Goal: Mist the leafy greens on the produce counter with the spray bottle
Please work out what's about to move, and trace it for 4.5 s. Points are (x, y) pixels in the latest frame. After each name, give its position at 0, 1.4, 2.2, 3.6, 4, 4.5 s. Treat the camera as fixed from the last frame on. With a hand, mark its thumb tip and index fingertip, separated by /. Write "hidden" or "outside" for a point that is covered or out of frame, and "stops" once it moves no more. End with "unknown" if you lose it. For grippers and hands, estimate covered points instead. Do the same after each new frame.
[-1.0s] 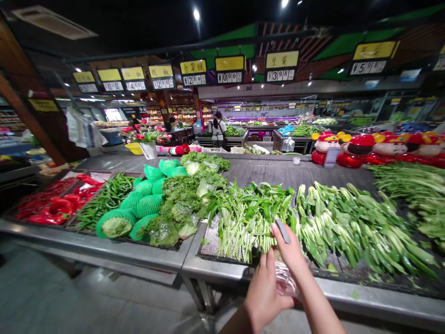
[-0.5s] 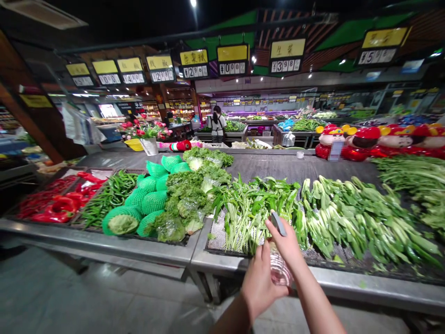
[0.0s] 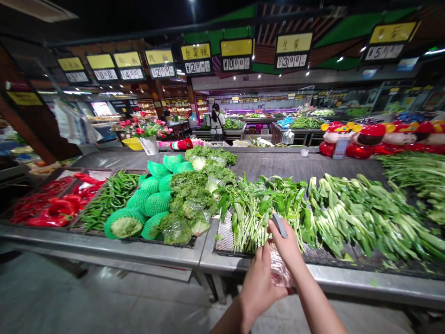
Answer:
clear spray bottle with gray trigger head: (280, 259) (238, 261) (249, 290) (247, 258) (254, 242) (264, 247)
left hand: (294, 296)/(272, 242) (249, 295)/(233, 244) (263, 330)/(243, 271) (261, 290)/(242, 241) (262, 271)/(249, 227) (275, 280)/(260, 232)
right hand: (270, 221)/(268, 219) (228, 224)/(231, 220) (240, 248)/(240, 258) (237, 220)/(238, 227) (245, 208)/(247, 209) (258, 211)/(261, 207)

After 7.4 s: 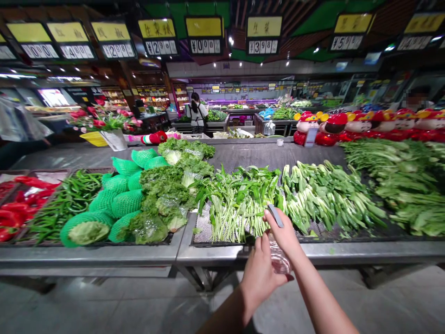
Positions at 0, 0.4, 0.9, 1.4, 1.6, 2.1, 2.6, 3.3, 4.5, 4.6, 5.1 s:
clear spray bottle with gray trigger head: (279, 250) (284, 225) (306, 239) (326, 258) (328, 264) (319, 270) (304, 282) (323, 280) (347, 219) (348, 220) (352, 238)
left hand: (293, 280)/(271, 234) (296, 254)/(275, 212) (321, 271)/(295, 224) (345, 294)/(311, 242) (348, 303)/(311, 247) (339, 310)/(306, 252) (323, 322)/(294, 263) (342, 324)/(314, 262) (360, 247)/(333, 206) (362, 247)/(334, 206) (372, 272)/(338, 222)
right hand: (266, 212)/(264, 215) (274, 192)/(273, 200) (293, 207)/(291, 205) (316, 225)/(307, 219) (317, 228)/(307, 222) (309, 233)/(301, 227) (294, 242)/(287, 241) (312, 239)/(305, 241) (340, 187)/(332, 194) (341, 188)/(334, 195) (344, 204)/(336, 208)

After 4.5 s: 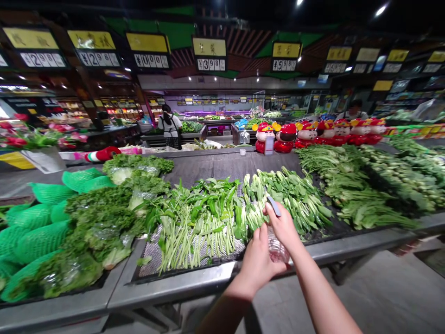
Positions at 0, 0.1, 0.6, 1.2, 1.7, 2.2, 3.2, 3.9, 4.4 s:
clear spray bottle with gray trigger head: (276, 238) (277, 238) (283, 258) (284, 293) (296, 302) (322, 291) (319, 242) (302, 218) (308, 217)
left hand: (289, 267)/(268, 224) (290, 267)/(269, 223) (299, 295)/(274, 240) outside/(273, 273) outside/(286, 281) outside/(310, 271) (338, 271)/(305, 227) (312, 238)/(293, 206) (320, 241)/(298, 207)
right hand: (267, 205)/(264, 211) (268, 205)/(266, 212) (274, 221)/(271, 225) (271, 250)/(268, 254) (284, 257)/(281, 260) (305, 247)/(299, 251) (305, 209)/(303, 218) (291, 191)/(290, 200) (296, 193)/(293, 192)

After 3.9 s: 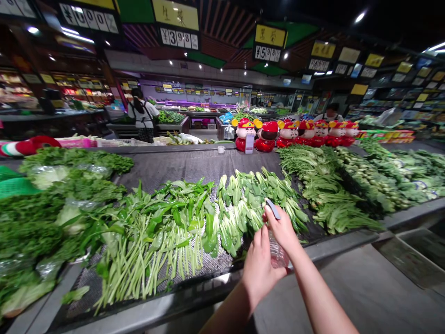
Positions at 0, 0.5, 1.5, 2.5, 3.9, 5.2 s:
clear spray bottle with gray trigger head: (277, 242) (284, 240) (319, 247) (319, 272) (321, 216) (342, 229)
left hand: (287, 268)/(267, 225) (296, 270)/(274, 225) (334, 276)/(305, 228) (338, 313)/(305, 254) (334, 242)/(310, 200) (358, 259)/(329, 214)
right hand: (266, 208)/(265, 217) (272, 210)/(269, 206) (304, 214)/(300, 220) (303, 236)/(297, 240) (310, 188)/(305, 196) (330, 200)/(322, 203)

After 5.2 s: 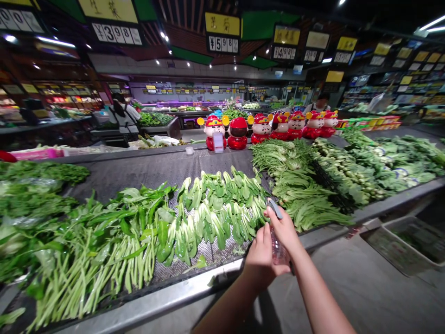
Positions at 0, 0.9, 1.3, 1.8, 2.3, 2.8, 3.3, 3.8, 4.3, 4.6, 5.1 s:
clear spray bottle with gray trigger head: (278, 239) (307, 249) (320, 264) (314, 277) (312, 281) (307, 286) (307, 278) (304, 244) (300, 234) (295, 229) (280, 236)
left hand: (290, 274)/(269, 223) (329, 285)/(296, 232) (353, 298)/(308, 243) (339, 312)/(301, 254) (330, 319)/(300, 263) (322, 328)/(295, 272) (325, 319)/(296, 263) (323, 271)/(293, 227) (326, 260)/(288, 219) (321, 256)/(283, 217) (303, 261)/(269, 221)
right hand: (268, 208)/(265, 210) (294, 216)/(288, 215) (304, 227)/(296, 224) (298, 239)/(292, 240) (295, 247)/(289, 237) (291, 252)/(286, 255) (291, 245)/(285, 241) (291, 216)/(286, 206) (287, 205)/(281, 202) (283, 205)/(278, 194) (268, 205)/(263, 202)

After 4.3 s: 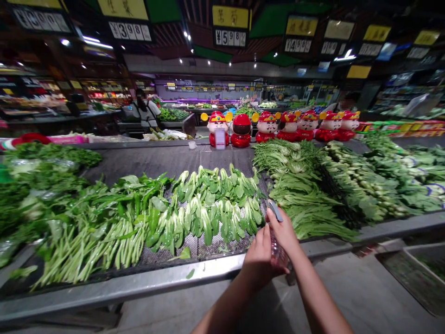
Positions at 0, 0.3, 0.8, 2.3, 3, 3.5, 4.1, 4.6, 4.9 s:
clear spray bottle with gray trigger head: (277, 243) (271, 237) (252, 242) (235, 272) (234, 290) (229, 274) (218, 235) (192, 238) (177, 247)
left hand: (299, 277)/(269, 225) (292, 272)/(262, 222) (270, 273)/(244, 224) (241, 319)/(233, 250) outside/(234, 267) (230, 313)/(227, 250) (220, 267)/(217, 216) (194, 269)/(192, 219) (179, 278)/(180, 226)
right hand: (268, 210)/(265, 206) (262, 209)/(262, 197) (245, 208)/(243, 203) (231, 233)/(234, 226) (231, 247)/(239, 236) (226, 234)/(230, 229) (215, 198)/(218, 208) (186, 203)/(189, 207) (173, 209)/(176, 219)

